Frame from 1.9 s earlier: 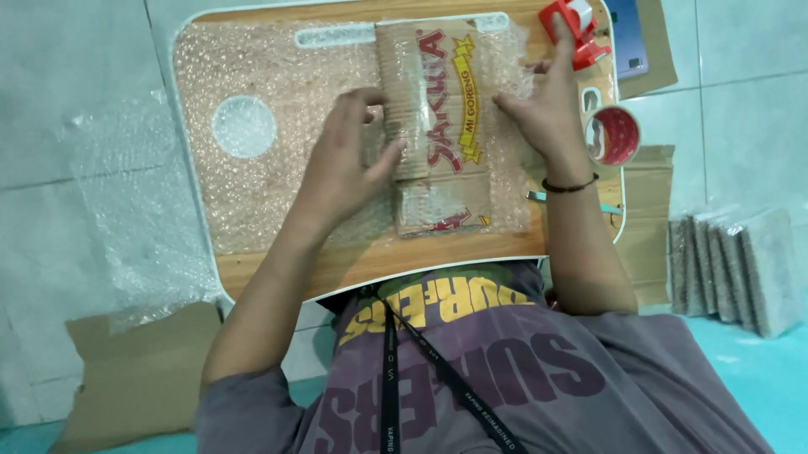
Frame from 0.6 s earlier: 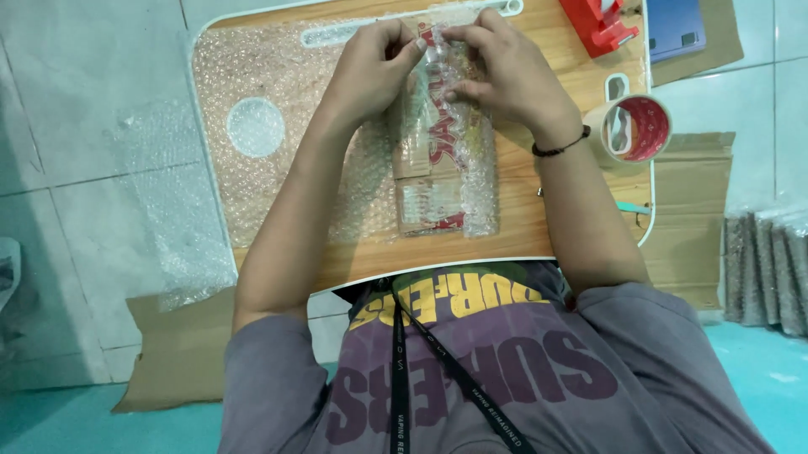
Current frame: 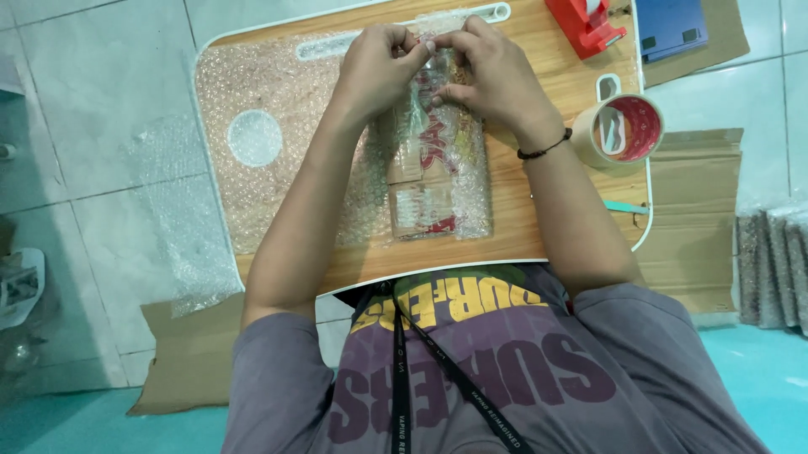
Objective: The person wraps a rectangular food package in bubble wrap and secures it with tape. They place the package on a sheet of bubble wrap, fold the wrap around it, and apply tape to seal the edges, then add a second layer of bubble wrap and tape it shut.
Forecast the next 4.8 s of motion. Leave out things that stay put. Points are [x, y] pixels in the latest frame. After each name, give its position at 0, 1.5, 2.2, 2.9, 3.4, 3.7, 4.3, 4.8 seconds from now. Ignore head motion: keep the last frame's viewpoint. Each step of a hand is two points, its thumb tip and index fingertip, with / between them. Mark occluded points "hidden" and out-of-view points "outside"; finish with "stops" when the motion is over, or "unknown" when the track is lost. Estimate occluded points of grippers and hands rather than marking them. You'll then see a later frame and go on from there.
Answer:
cardboard package with red print: [436, 134] [435, 138] [436, 139] [440, 133] [397, 142] stops
large bubble wrap sheet: [300, 139] [300, 142] [286, 145] [319, 136] [289, 149] stops
red tape dispenser: [586, 23] [586, 23] [586, 23] [598, 23] [431, 120] [404, 146] [389, 161] [395, 169]
left hand: [427, 50]/[418, 68] [426, 68]/[400, 54] [398, 55]/[398, 51] [427, 98]/[427, 59] [412, 145]/[409, 98] [384, 165]/[385, 128] [372, 182]/[362, 151] [377, 195]/[370, 157]
right hand: [441, 101]/[438, 46] [437, 106]/[435, 51] [439, 109]/[434, 45] [600, 66]/[628, 21] [464, 146]/[453, 96] [423, 136]/[432, 125] [438, 154]/[443, 148] [455, 171]/[472, 172]

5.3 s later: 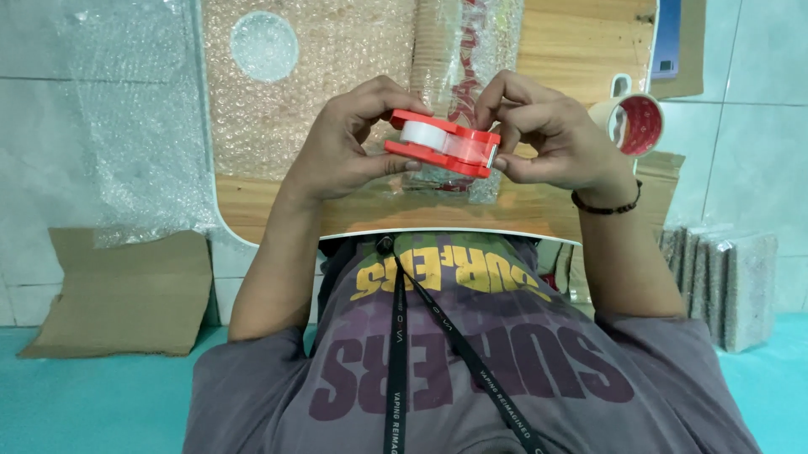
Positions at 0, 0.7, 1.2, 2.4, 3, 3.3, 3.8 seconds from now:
red tape dispenser: [442, 144] [520, 64] [550, 36] [553, 41] [569, 28] [600, 31] [604, 24]
small piece of clear tape: hidden hidden hidden hidden [657, 5] [663, 72] [455, 205]
left hand: [424, 171]/[426, 118] [482, 87]/[510, 30] [512, 46]/[538, 0] [513, 39]/[532, 3] [540, 35]/outside [586, 16]/outside [458, 214]/[452, 196]
right hand: [492, 166]/[507, 164] [626, 101]/[620, 93] [598, 25]/outside [596, 54]/outside [659, 15]/outside [685, 75]/[783, 13] [461, 219]/[476, 172]

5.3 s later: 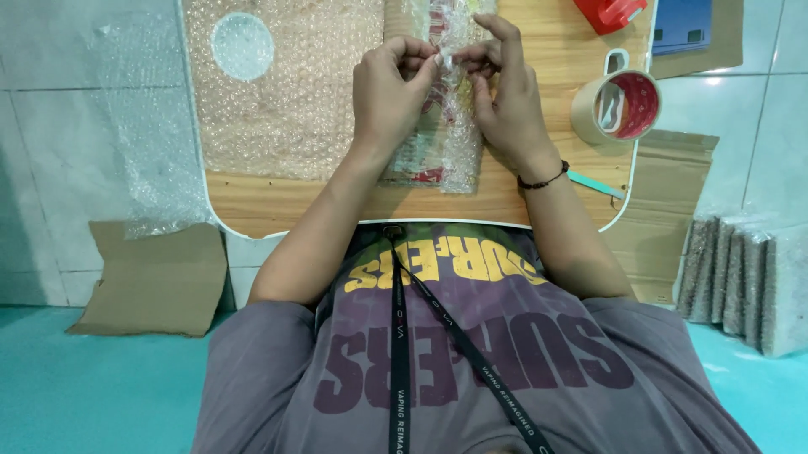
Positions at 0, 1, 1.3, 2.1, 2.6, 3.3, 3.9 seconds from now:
left hand: [436, 63]/[438, 59] [438, 60]/[435, 63] [436, 62]/[433, 58] [427, 65]/[399, 30] [428, 66]/[408, 33] [444, 120]/[450, 96] [440, 170]/[432, 166]
right hand: [477, 79]/[482, 15] [459, 65]/outside [461, 62]/outside [459, 60]/outside [446, 66]/outside [505, 150]/[493, 132] [491, 170]/[477, 139]

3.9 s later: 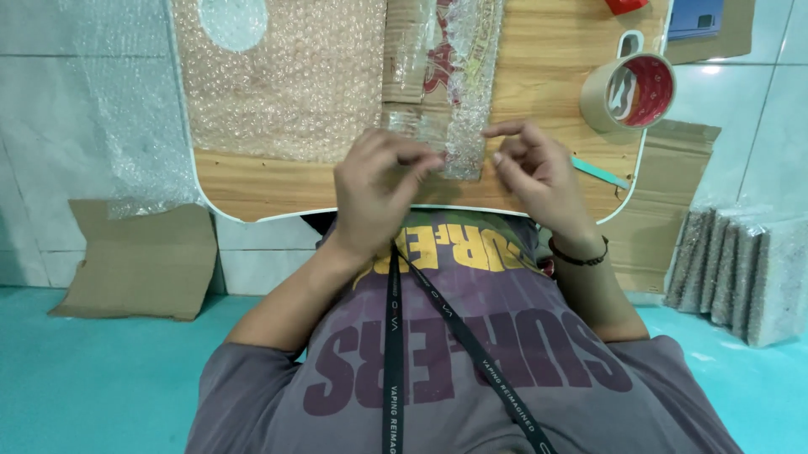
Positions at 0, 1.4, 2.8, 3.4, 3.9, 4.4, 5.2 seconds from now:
cardboard package with red print: [437, 61] [433, 62] [434, 62] [436, 60] [441, 35] [522, 38] [514, 16]
large bubble wrap sheet: [293, 53] [292, 56] [290, 56] [291, 53] [294, 30] [354, 11] outside
left hand: [445, 158]/[437, 154] [442, 128]/[437, 120] [416, 126]/[395, 91] [426, 136]/[405, 88] [341, 113]/[336, 97] [498, 128]/[456, 154] [481, 175]/[558, 211]
right hand: [497, 159]/[485, 127] [458, 131]/[449, 110] [456, 135]/[461, 102] [451, 143]/[457, 106] [547, 110]/[554, 110] [534, 125]/[567, 155] [541, 292]/[496, 296]

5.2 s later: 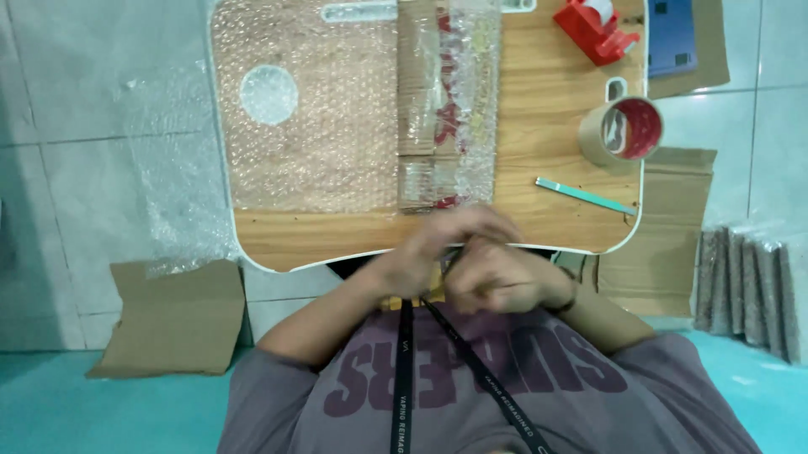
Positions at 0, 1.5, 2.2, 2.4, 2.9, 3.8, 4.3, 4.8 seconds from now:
cardboard package with red print: [446, 103] [428, 97] [426, 97] [427, 100] [434, 109] [446, 96] [402, 142] [400, 137]
large bubble wrap sheet: [322, 106] [311, 106] [315, 107] [314, 106] [304, 75] [528, 105] [400, 93] [399, 93]
left hand: [436, 219]/[512, 239] [175, 172]/[192, 158] [162, 170]/[228, 177] [184, 166]/[210, 153] [339, 151]/[238, 59] [424, 29]/[414, 1] [308, 135]/[289, 132] [305, 93]/[292, 101]
right hand: [500, 307]/[479, 317] [390, 120]/[390, 94] [385, 118]/[391, 90] [390, 121]/[392, 95] [397, 126]/[413, 102] [481, 182]/[489, 173] [489, 74]/[486, 75] [490, 81]/[504, 78]

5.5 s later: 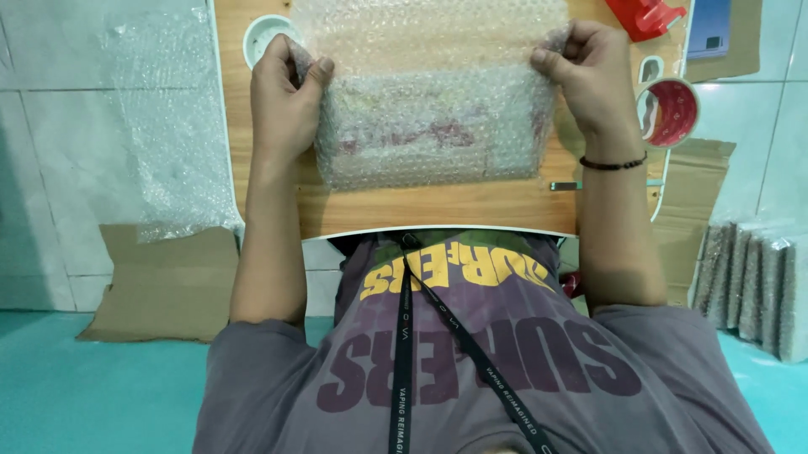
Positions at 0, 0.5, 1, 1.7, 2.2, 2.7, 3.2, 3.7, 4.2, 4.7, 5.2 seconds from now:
cardboard package with red print: [432, 129] [443, 46] [431, 72] [429, 71] [424, 65] [450, 32] [437, 66] [460, 70] [468, 54] [485, 88] [486, 84]
large bubble wrap sheet: [432, 78] [443, 37] [430, 59] [430, 53] [435, 159] [408, 149] [344, 133] [343, 135] [292, 119] [303, 98] [323, 94]
left hand: [328, 64]/[312, 71] [324, 89]/[316, 81] [344, 95]/[324, 102] [324, 83]/[314, 50] [361, 141]/[320, 52] [319, 112]/[289, 67] [292, 27]/outside [269, 187]/[224, 188] [58, 117]/[20, 84] outside [115, 53]/[126, 58]
right hand: [538, 58]/[544, 47] [562, 74]/[570, 62] [513, 108]/[531, 97] [547, 80]/[556, 49] [489, 131]/[478, 63] outside [502, 68]/[525, 19] [418, 87]/[414, 27] [430, 76]/[433, 7] [430, 98]/[462, 41] [434, 109]/[436, 56]

